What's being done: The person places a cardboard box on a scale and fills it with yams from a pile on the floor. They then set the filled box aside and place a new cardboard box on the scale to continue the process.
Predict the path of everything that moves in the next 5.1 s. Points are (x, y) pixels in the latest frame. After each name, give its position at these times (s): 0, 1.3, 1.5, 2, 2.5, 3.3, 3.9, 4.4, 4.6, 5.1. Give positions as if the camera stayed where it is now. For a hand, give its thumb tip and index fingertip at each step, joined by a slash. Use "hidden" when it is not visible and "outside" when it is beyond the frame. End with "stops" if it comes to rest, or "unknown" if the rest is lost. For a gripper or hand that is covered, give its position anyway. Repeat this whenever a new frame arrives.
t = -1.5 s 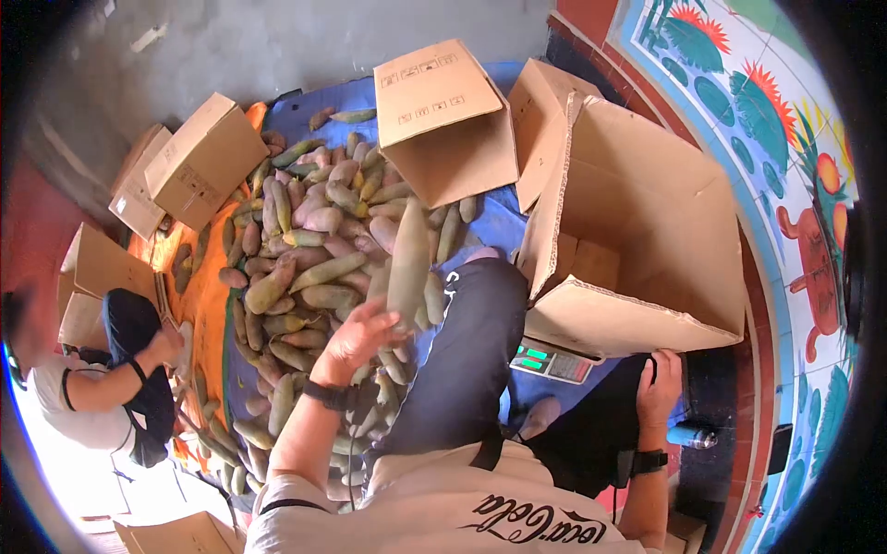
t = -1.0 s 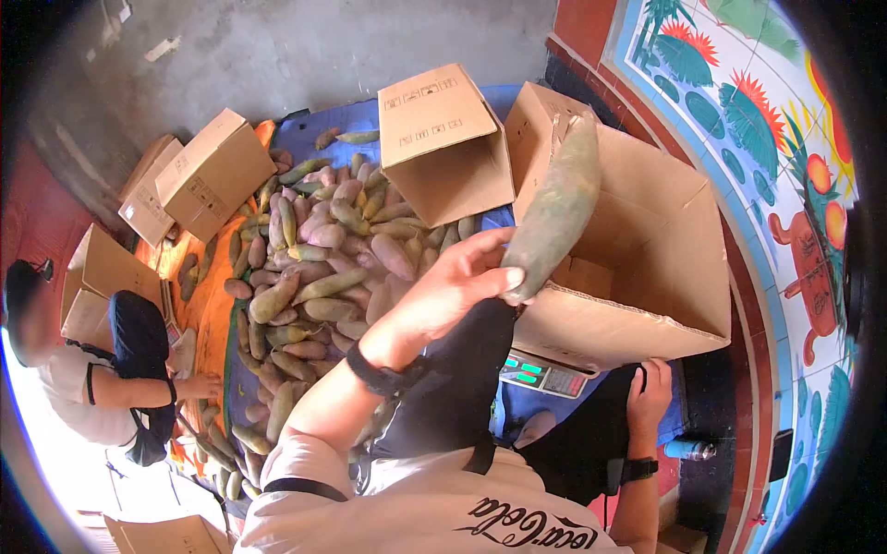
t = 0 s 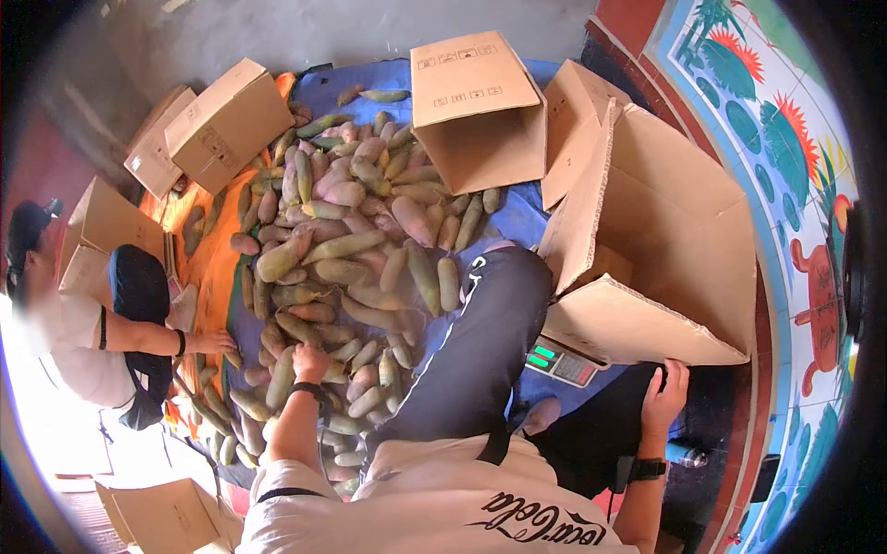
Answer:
thick olive-green yam: hidden (364, 313) (391, 257) (642, 240) hidden hidden hidden hidden hidden hidden
olive-brown yam: hidden hidden hidden hidden hidden hidden hidden (367, 364) (374, 351) (499, 210)
left hand: (326, 355)/(318, 344) (346, 320)/(329, 300) (387, 268)/(369, 243) (619, 302)/(644, 252) (542, 251)/(551, 225) (347, 378)/(345, 375) (381, 394)/(378, 388) (379, 389)/(374, 379) (385, 352)/(368, 334) (514, 248)/(497, 199)

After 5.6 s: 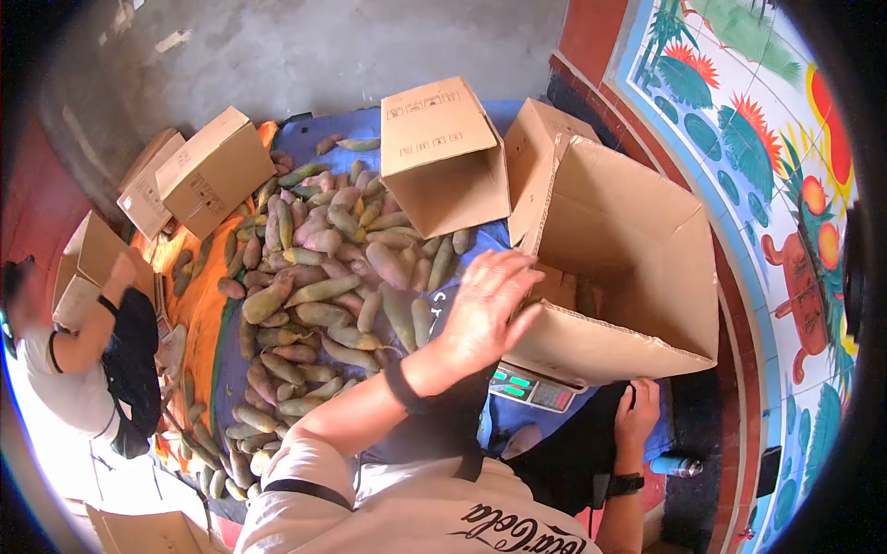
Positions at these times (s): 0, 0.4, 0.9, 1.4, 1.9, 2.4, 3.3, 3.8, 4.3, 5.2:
green-brown yam with a thin root tip: (370, 413) (370, 413) (370, 413) (370, 413) (370, 413) (377, 398) (603, 186) (636, 295) hidden hidden
left hand: (531, 306)/(534, 272) (361, 300)/(360, 295) (364, 390)/(361, 381) (363, 386)/(362, 381) (368, 390)/(364, 391) (374, 383)/(372, 392) (573, 109)/(586, 146) (650, 270)/(629, 284) (569, 310)/(569, 301) (324, 415)/(318, 409)

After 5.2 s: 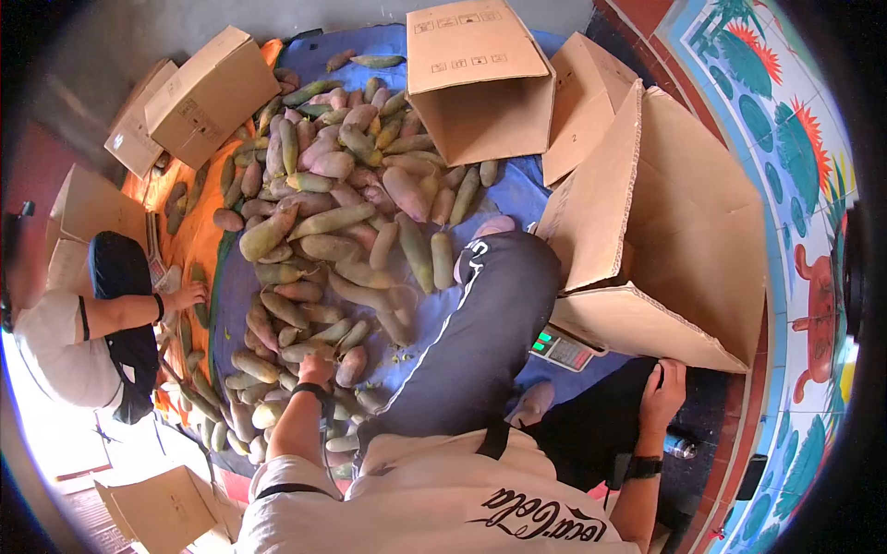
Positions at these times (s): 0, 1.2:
left hand: (330, 362)/(323, 353) (312, 374)/(298, 364)

